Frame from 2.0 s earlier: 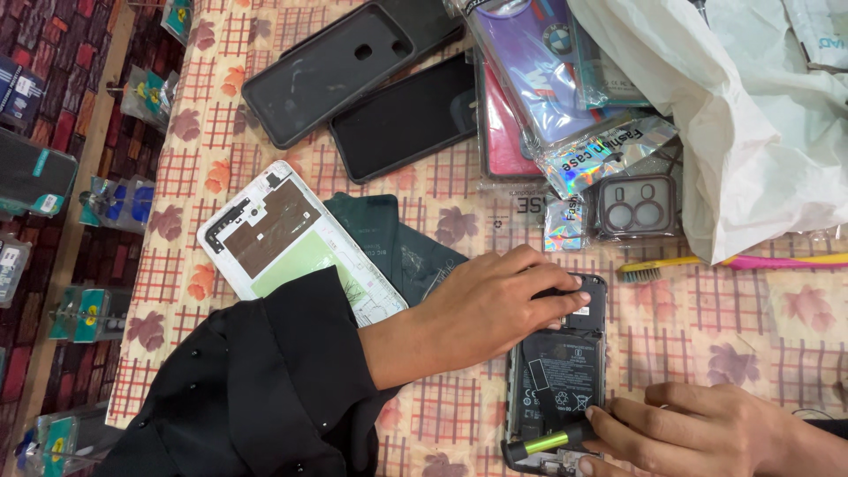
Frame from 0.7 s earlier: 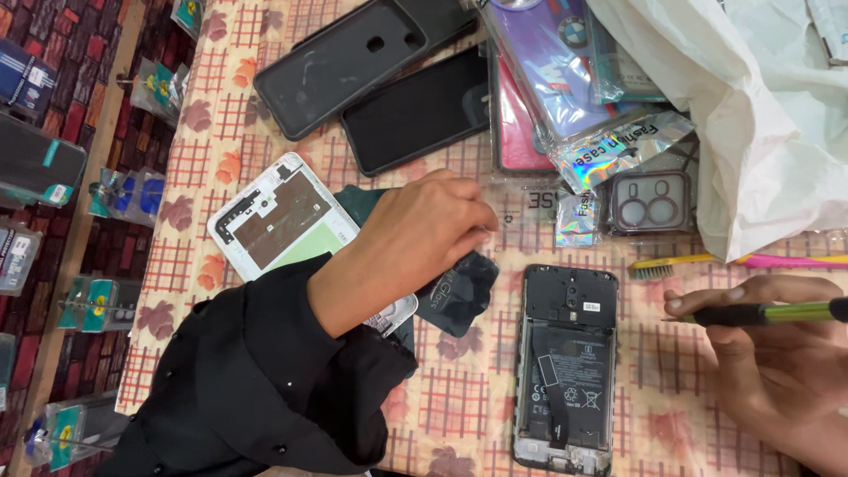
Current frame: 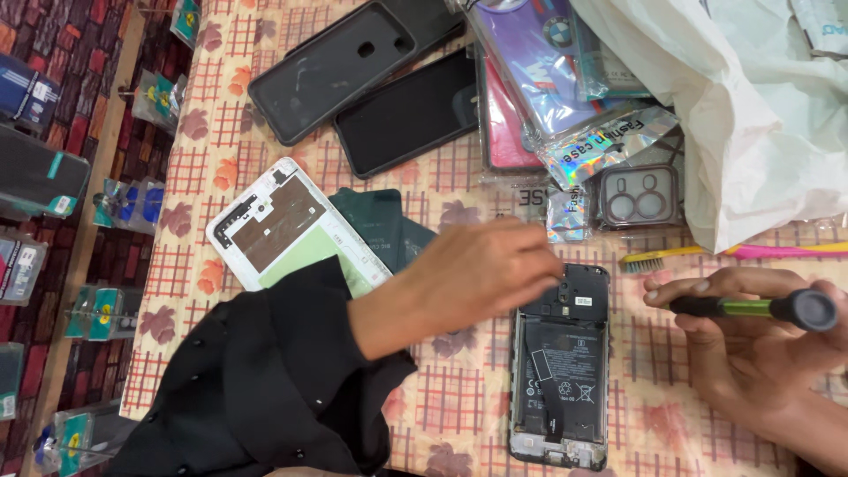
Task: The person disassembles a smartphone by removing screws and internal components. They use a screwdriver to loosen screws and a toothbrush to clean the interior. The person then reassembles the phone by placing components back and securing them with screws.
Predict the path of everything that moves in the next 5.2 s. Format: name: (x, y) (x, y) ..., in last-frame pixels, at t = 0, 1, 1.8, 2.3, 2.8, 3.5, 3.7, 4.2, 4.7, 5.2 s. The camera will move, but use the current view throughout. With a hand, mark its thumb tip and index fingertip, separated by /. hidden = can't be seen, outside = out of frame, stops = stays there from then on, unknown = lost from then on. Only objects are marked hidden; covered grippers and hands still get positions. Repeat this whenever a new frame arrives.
green and black screwdriver: (745, 307) (721, 321) (723, 322) (750, 335) (749, 331) (733, 324) (732, 323) (730, 323) (692, 316) (677, 297)
left hand: (550, 287)/(546, 274) (558, 293)/(565, 285) (553, 298)/(573, 292) (556, 296)/(577, 293) (555, 298)/(571, 297) (563, 306)/(577, 300) (558, 300)/(572, 294) (557, 297)/(571, 291) (559, 308)/(567, 277) (554, 306)/(564, 275)
right hand: (693, 315)/(740, 279) (689, 316)/(785, 307) (688, 313)/(769, 311) (690, 327)/(728, 303) (686, 328)/(721, 306) (690, 323)/(799, 325) (692, 323)/(808, 341) (687, 329)/(815, 359) (648, 311)/(670, 288) (632, 302)/(651, 277)

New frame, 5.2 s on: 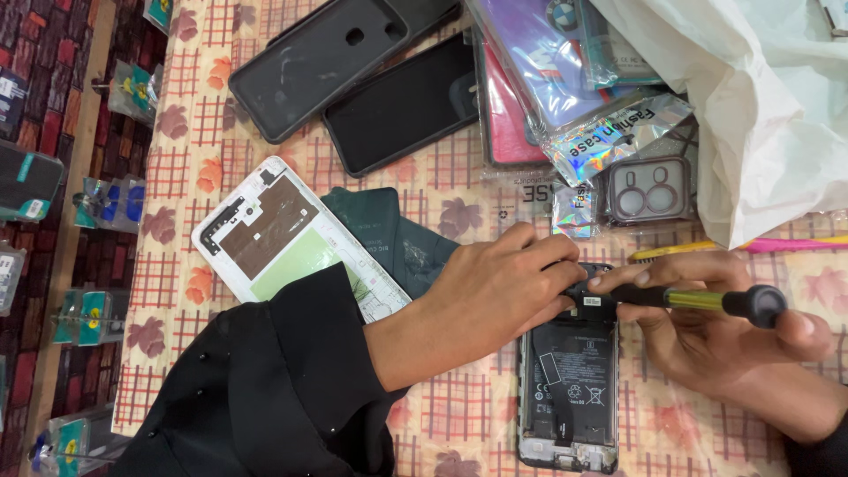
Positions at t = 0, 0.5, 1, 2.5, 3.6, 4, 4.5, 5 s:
green and black screwdriver: (692, 299) (682, 306) (677, 309) (668, 309) (685, 289) (637, 340) (701, 290) (695, 276)
left hand: (563, 311)/(573, 280) (560, 311)/(573, 279) (562, 312)/(571, 281) (564, 314)/(572, 279) (565, 315)/(571, 282) (562, 317)/(572, 280) (554, 330)/(569, 264) (553, 330)/(561, 269)
right hand: (643, 304)/(664, 280) (759, 327)/(656, 291) (738, 318)/(630, 300) (708, 289)/(634, 295) (651, 336)/(653, 272) (608, 319)/(631, 279) (664, 308)/(694, 262) (647, 304)/(703, 261)

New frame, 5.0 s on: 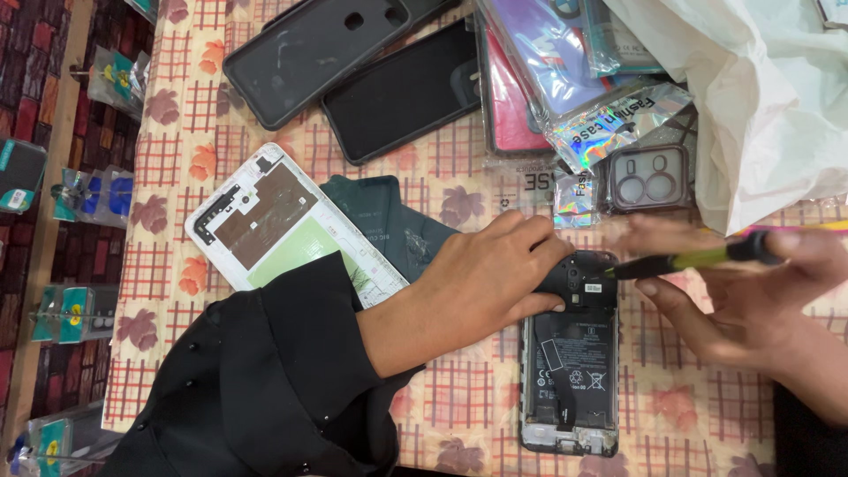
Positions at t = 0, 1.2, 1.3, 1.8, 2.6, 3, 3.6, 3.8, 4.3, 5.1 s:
green and black screwdriver: (696, 258) (712, 288) (703, 294) (704, 295) (656, 302) (653, 282) (657, 297) (658, 292) (662, 270) (656, 284)
left hand: (553, 314)/(562, 255) (556, 314)/(557, 251) (555, 314)/(556, 251) (556, 314)/(559, 252) (557, 319)/(559, 257) (557, 318)/(557, 260) (552, 318)/(557, 255) (556, 318)/(559, 255) (553, 309)/(549, 260) (539, 292)/(545, 260)
right hand: (647, 288)/(705, 243) (632, 299)/(663, 262) (625, 302)/(647, 270) (630, 305)/(649, 266) (632, 303)/(697, 295) (618, 298)/(703, 276) (637, 309)/(716, 297) (628, 304)/(714, 289) (655, 292)/(729, 267) (626, 302)/(699, 273)

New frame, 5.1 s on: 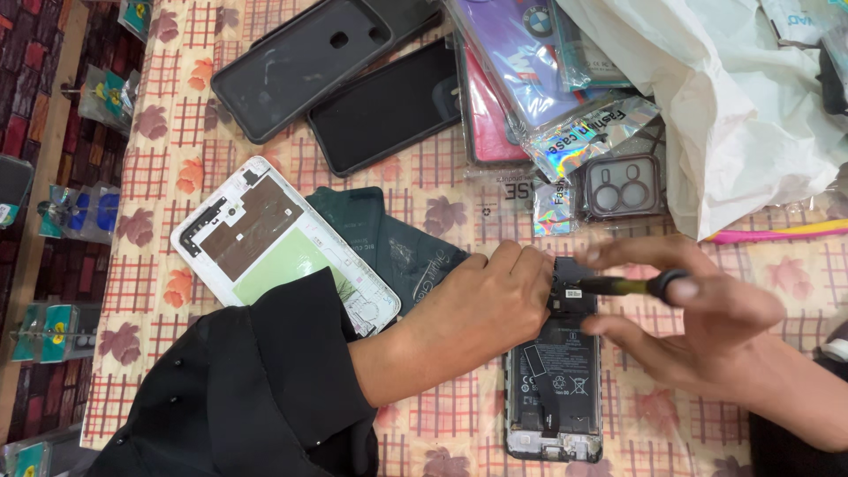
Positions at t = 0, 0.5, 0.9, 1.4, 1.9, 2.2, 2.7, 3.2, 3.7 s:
green and black screwdriver: (629, 286) (632, 296) (628, 292) (644, 283) (647, 295) (653, 282) (651, 297) (651, 278) (649, 290)
left hand: (521, 297)/(526, 266) (519, 299)/(528, 261) (521, 299)/(528, 258) (532, 308)/(533, 259) (532, 319)/(511, 269) (534, 325)/(510, 272) (527, 317)/(505, 278) (537, 319)/(534, 260) (533, 319)/(530, 261)
right hand: (604, 305)/(666, 273) (597, 299)/(665, 273) (599, 308)/(667, 285) (604, 296)/(690, 278) (614, 322)/(667, 279) (613, 307)/(645, 269) (610, 299)/(680, 285) (625, 297)/(705, 270) (610, 324)/(689, 284)

